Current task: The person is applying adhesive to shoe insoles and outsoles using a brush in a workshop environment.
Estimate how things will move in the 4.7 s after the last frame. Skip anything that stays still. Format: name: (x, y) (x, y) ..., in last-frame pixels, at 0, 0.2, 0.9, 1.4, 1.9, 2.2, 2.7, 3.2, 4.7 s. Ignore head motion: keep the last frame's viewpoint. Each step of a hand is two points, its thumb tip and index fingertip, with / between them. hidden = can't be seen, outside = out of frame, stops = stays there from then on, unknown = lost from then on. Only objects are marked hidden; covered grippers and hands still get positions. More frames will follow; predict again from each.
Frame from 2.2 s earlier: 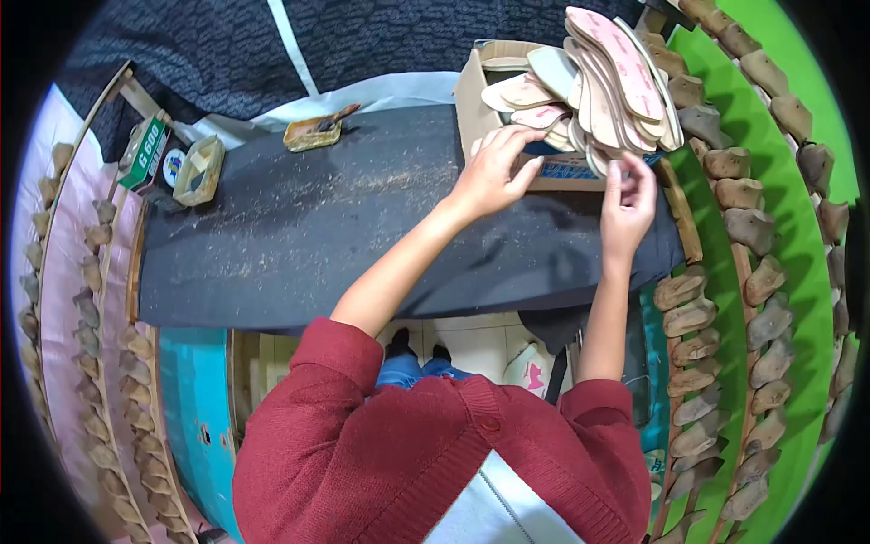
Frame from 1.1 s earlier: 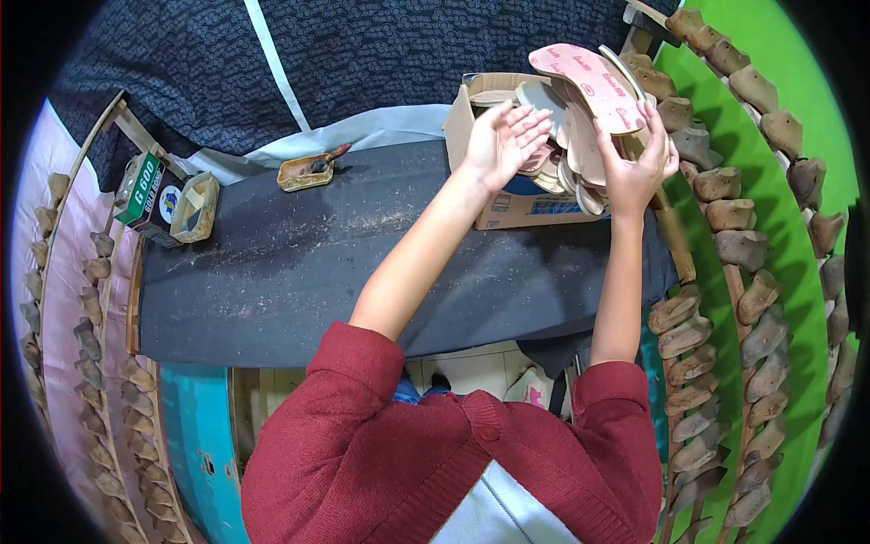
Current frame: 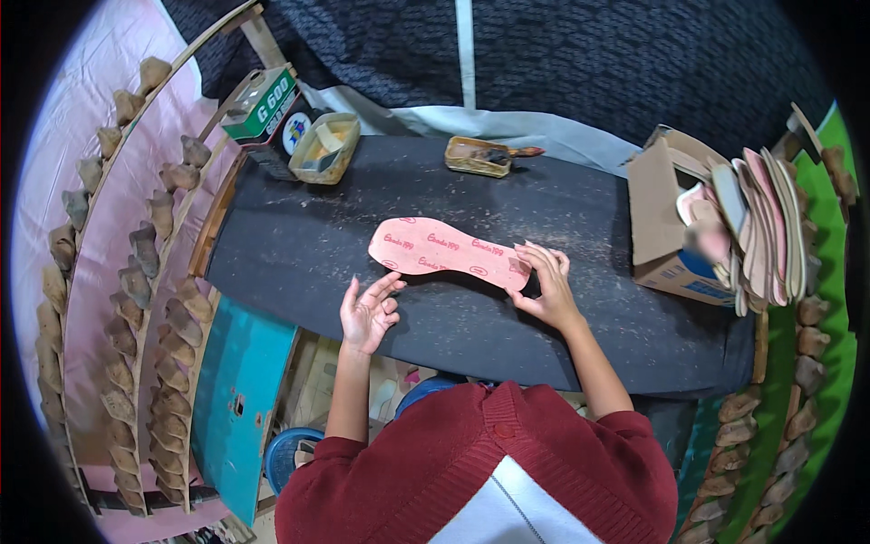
glue brush: (508, 155) (508, 155) (503, 153) (486, 138) (481, 137) (505, 150) (498, 193) (449, 240) (476, 239)
left hand: (354, 278)/(397, 273) (357, 279)/(386, 278) (380, 288)/(356, 245) (389, 283)/(375, 245) (398, 277)/(388, 245) (396, 278)/(389, 250) (390, 268)/(389, 252) (393, 270)/(390, 250) (406, 286)/(390, 245)
right hand: (514, 293)/(522, 255) (505, 290)/(507, 252) (541, 151)/(544, 156) (497, 120)/(500, 124) (505, 136)/(506, 130) (536, 163)/(540, 153) (555, 201)/(541, 201) (498, 240)/(492, 235) (521, 240)/(518, 236)

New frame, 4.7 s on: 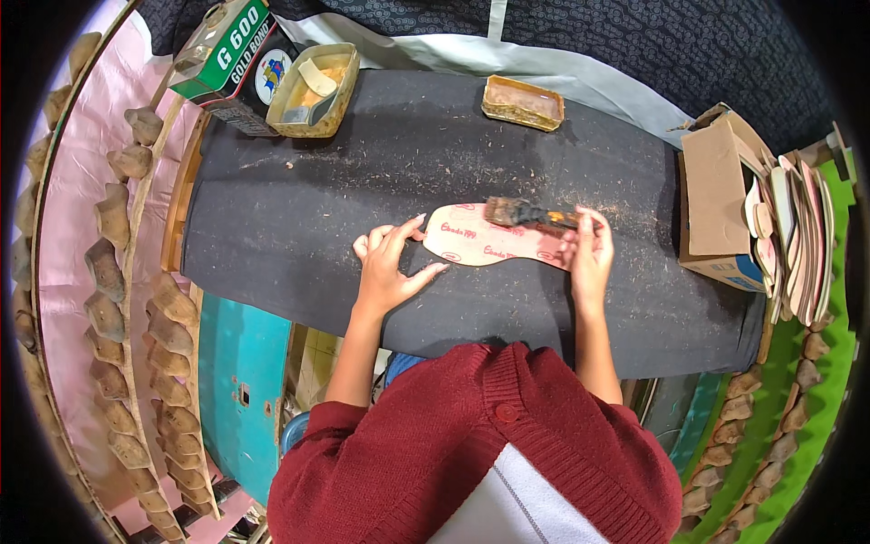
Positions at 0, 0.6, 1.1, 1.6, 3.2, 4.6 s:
glue brush: (534, 216) (519, 219) (539, 224) (500, 226) (545, 232) (548, 245)
left hand: (441, 269)/(420, 220) (436, 262)/(421, 219) (418, 254)/(419, 219) unknown
right hand: (585, 219)/(578, 210) (561, 224)/(560, 209) (589, 220)/(584, 211) (547, 230)/(544, 215) (601, 234)/(591, 225) (601, 231)/(592, 225)

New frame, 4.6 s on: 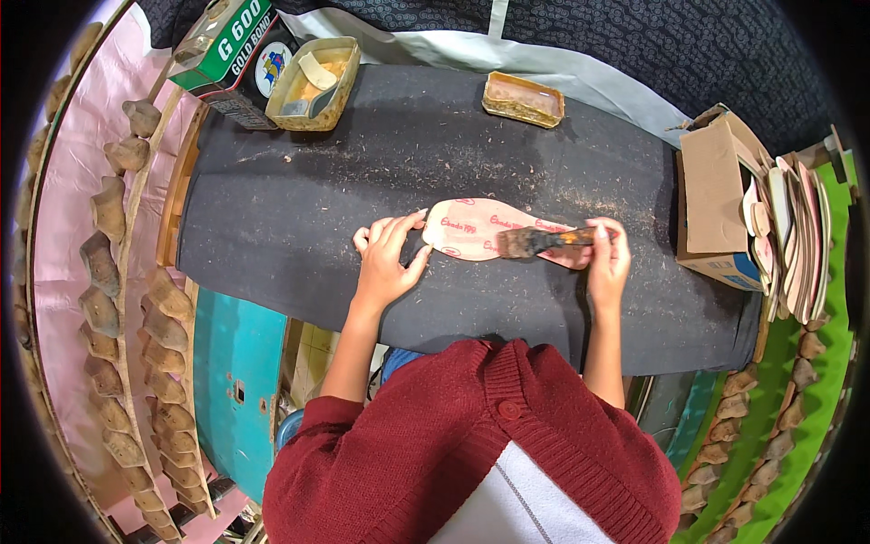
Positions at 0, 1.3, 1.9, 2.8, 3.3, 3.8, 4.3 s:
glue brush: (548, 241) (564, 239) (620, 261) (560, 102) (597, 122) (588, 235) (588, 231)
right hand: (601, 228)/(592, 222) (617, 227)/(609, 223) (661, 249)/(655, 251) (603, 103)/(597, 105) (649, 144)/(636, 136) (641, 234)/(631, 231) (645, 229)/(635, 224)

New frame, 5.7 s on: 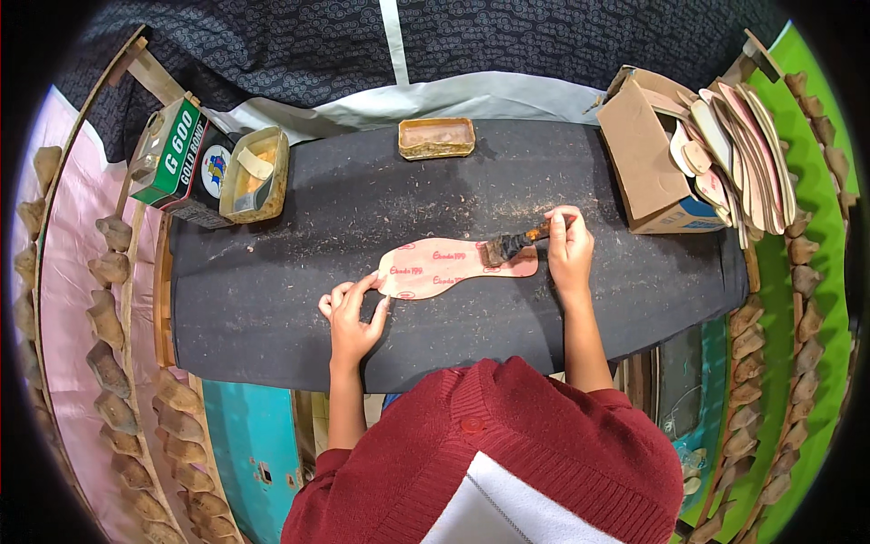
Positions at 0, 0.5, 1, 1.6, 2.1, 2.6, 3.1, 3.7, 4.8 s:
glue brush: (518, 242) (550, 244) (559, 240) (561, 227) (553, 243) (564, 248) (539, 257) (558, 248) (549, 249)
right hand: (558, 215)/(554, 216) (596, 217)/(588, 220) (605, 213)/(596, 216) (607, 204)/(597, 207) (596, 214)/(589, 217) (597, 223)/(593, 227) (571, 233)/(570, 233) (585, 229)/(585, 230) (588, 232)/(586, 230)

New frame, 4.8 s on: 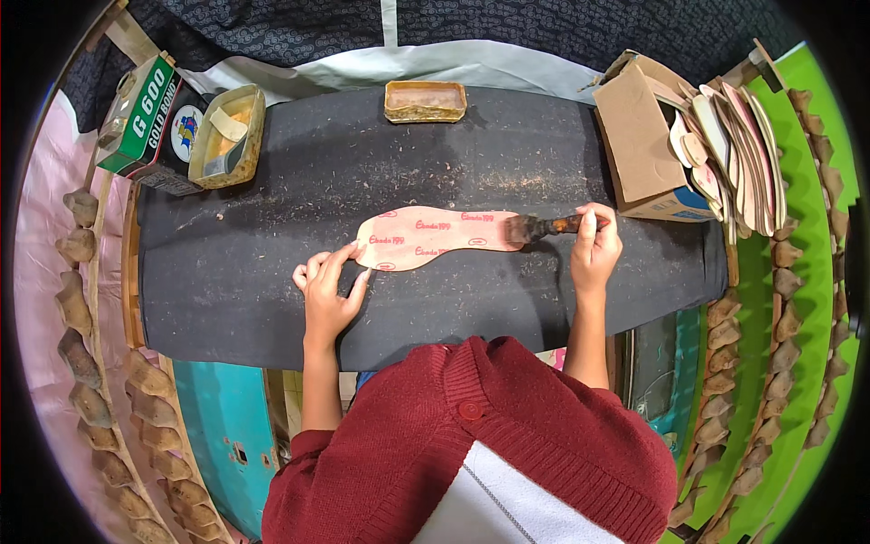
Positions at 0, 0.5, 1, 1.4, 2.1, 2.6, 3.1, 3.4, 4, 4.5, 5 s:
pink printed insole: (438, 234) (438, 234) (438, 234) (438, 234) (438, 234) (438, 234) (438, 234) (438, 234) (437, 228) (446, 255) (419, 416)
glue brush: (545, 226) (559, 227) (553, 232) (565, 219) (482, 97) (466, 101) stops
left hand: (365, 275)/(354, 245) (365, 275)/(355, 245) (364, 274)/(354, 245) (364, 274)/(354, 246) (366, 274)/(354, 246) (364, 272)/(351, 244) (344, 271)/(339, 237) (348, 272)/(343, 238) (357, 260)/(349, 251) (383, 307)/(383, 302) (379, 481)/(374, 475)
right hand: (584, 212)/(582, 209) (594, 213)/(589, 213) (599, 215)/(592, 215) (607, 205)/(599, 206) (537, 95)/(521, 97) (502, 86)/(502, 88) (400, 183)/(391, 183) (372, 207)/(372, 214) (368, 224)/(368, 211) (386, 272)/(379, 256) (378, 463)/(361, 448)

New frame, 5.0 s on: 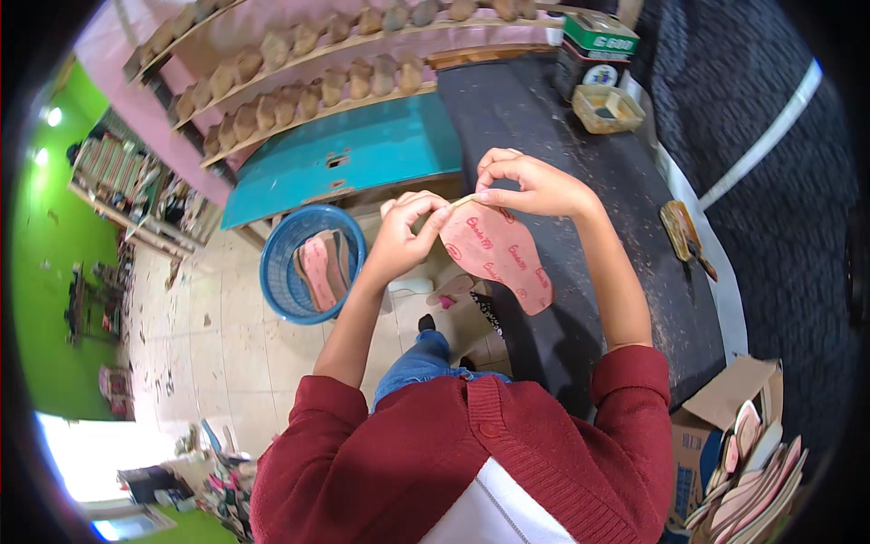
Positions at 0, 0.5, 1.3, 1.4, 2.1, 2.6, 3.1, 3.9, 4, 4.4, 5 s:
pink printed insole: (502, 252) (335, 246) (315, 265) (316, 266) (327, 267) (327, 267) (327, 267) hidden hidden hidden hidden
left hand: (447, 215)/(446, 215) (295, 239)/(302, 235) (291, 245)/(295, 241) (293, 244)/(297, 241) (305, 259)/(297, 248) (334, 279)/(335, 270) (413, 274)/(418, 257) (655, 451)/(676, 443) (667, 462)/(688, 456) (698, 502)/(719, 499) (692, 505)/(715, 500)
right hand: (485, 202)/(487, 195) (329, 225)/(335, 219) (315, 240)/(321, 240) (315, 241)/(322, 241) (343, 251)/(348, 244) (362, 285)/(364, 280) (451, 295)/(458, 280) (669, 528)/(678, 533) outside outside unknown

